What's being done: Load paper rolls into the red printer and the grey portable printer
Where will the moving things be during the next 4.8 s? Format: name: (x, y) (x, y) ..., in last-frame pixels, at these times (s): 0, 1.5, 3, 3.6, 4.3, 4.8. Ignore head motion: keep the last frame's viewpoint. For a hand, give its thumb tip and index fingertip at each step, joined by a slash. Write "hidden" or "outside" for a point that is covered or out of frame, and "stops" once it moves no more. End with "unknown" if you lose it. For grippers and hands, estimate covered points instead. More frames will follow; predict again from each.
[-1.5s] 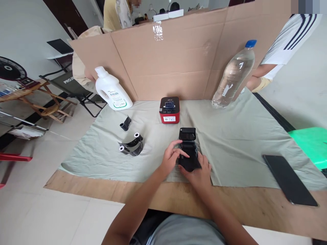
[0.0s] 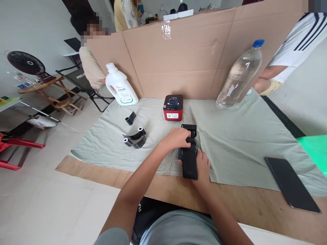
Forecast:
black paper roll with white core: (190, 141) (139, 125) stops
black paper roll with white core: (141, 132) hidden (185, 144) (185, 144) (187, 147) hidden
left hand: (188, 143)/(187, 140) (136, 127)/(140, 123) (188, 172)/(190, 158) (186, 169)/(193, 165) (185, 172)/(192, 167) (186, 173)/(192, 169)
right hand: (186, 157)/(196, 148) (181, 157)/(196, 147) (190, 136)/(190, 137) (191, 143)/(188, 141) (193, 127)/(192, 123) (190, 144)/(189, 137)

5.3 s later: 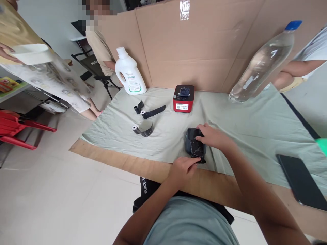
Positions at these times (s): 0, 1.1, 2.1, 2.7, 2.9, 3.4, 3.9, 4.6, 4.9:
grey portable printer: (195, 142) (210, 103) (212, 105) stops
red printer with black lid: (183, 99) (183, 99) (187, 106) (192, 135) stops
left hand: (194, 164)/(200, 160) (206, 181)/(208, 166) (179, 119)/(177, 106) (178, 150)/(177, 135) (177, 150)/(180, 138) (179, 151)/(181, 140) (179, 139)/(183, 138) (181, 141)/(183, 130) (180, 141)/(184, 132)
right hand: (196, 137)/(197, 132) (203, 105)/(214, 98) (185, 120)/(198, 103) (189, 151)/(206, 135) (189, 152)/(206, 135) (189, 153)/(210, 135) (190, 152)/(209, 132) (210, 117)/(204, 108) (206, 125)/(202, 125)

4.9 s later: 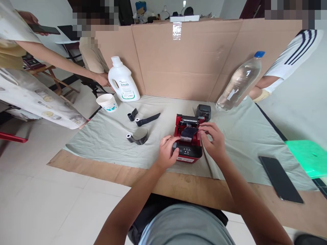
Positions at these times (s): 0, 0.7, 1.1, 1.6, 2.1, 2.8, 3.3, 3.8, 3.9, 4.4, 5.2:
black paper roll with white core: (141, 122) (141, 122) (141, 122) (141, 122) (141, 122) (141, 122) (139, 115) (196, 138) (196, 139) (186, 139) (187, 154)
black paper roll with white core: (188, 135) (188, 140) (186, 140) (184, 137) (159, 117) (149, 126) (151, 126) stops
left hand: (177, 148)/(181, 138) (179, 149)/(182, 141) (178, 150)/(181, 141) (177, 148)/(180, 141) (176, 146)/(180, 142) (175, 146)/(177, 148) (175, 145)/(177, 145) (181, 158)/(176, 143) (188, 164)/(184, 147) (184, 167)/(190, 159) (181, 161)/(188, 158)
right hand: (201, 132)/(197, 132) (188, 138)/(185, 140) (186, 137)/(184, 141) (184, 141)/(181, 137) (156, 117)/(157, 113) (144, 123)/(147, 118) (139, 115)/(137, 112) (202, 140)/(203, 136) (201, 142)/(203, 138) (191, 139)/(189, 135) (203, 120)/(201, 118)

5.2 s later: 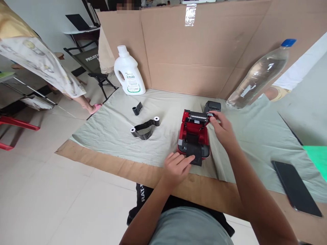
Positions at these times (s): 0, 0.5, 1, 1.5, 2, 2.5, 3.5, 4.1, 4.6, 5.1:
grey portable printer: (213, 108) (213, 108) (213, 108) (213, 108) (213, 108) (213, 108) (213, 108) (211, 109) (198, 139) (198, 141)
red printer with black lid: (194, 136) (194, 140) (195, 138) (194, 141) (193, 141) (194, 142) (188, 103) stops
left hand: (186, 161)/(194, 158) (185, 163)/(193, 161) (182, 138)/(178, 135) (184, 138)/(179, 135) (182, 139)/(179, 133) (183, 143)/(187, 135) (184, 105)/(185, 105) (179, 121)/(178, 108) (189, 138)/(193, 130) (187, 141)/(193, 134)
right hand: (213, 119)/(210, 116) (206, 141)/(209, 129) (205, 141)/(208, 128) (205, 141)/(209, 128) (205, 143)/(207, 127) (206, 144)/(208, 131) (187, 112)/(194, 96) (203, 113)/(219, 102) (192, 144)/(205, 128) (188, 147)/(203, 131)

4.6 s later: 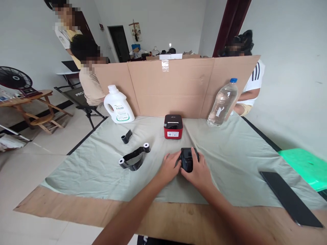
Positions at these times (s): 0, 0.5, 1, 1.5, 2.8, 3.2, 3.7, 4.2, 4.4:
left hand: (179, 160)/(183, 151) (178, 163)/(183, 155) (175, 164)/(183, 158) (176, 166)/(182, 157) (175, 170)/(182, 158) (175, 163)/(181, 153) (180, 157)/(177, 144) (180, 159)/(178, 146) (180, 161)/(177, 147)
right hand: (184, 165)/(193, 147) (181, 170)/(191, 151) (188, 160)/(196, 145) (195, 157)/(197, 145) (195, 155)/(198, 145) (196, 154)/(197, 146) (195, 156)/(199, 145) (193, 154)/(190, 153) (191, 159)/(188, 155)

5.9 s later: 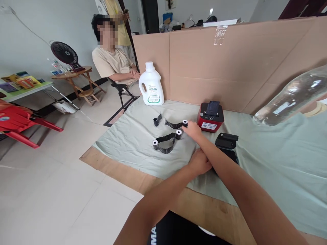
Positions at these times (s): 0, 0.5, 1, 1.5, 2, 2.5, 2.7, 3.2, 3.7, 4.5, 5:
grey portable printer: hidden (227, 152) (228, 162) (230, 157) (229, 155) (228, 155) (228, 154) (228, 155) (226, 159) (235, 138) (232, 124)
black paper roll with white core: (178, 135) (179, 134) (227, 148) (225, 152) (224, 151) (226, 152) (226, 152) (229, 155) hidden hidden hidden
right hand: (183, 127)/(186, 126) (178, 136)/(177, 134) (231, 146)/(220, 137) (228, 150)/(220, 145) (227, 152)/(224, 147) (230, 154)/(230, 152) (231, 152)/(228, 149) (233, 138)/(232, 132) (225, 155)/(223, 147) (228, 140)/(239, 131) (227, 124)/(238, 118)

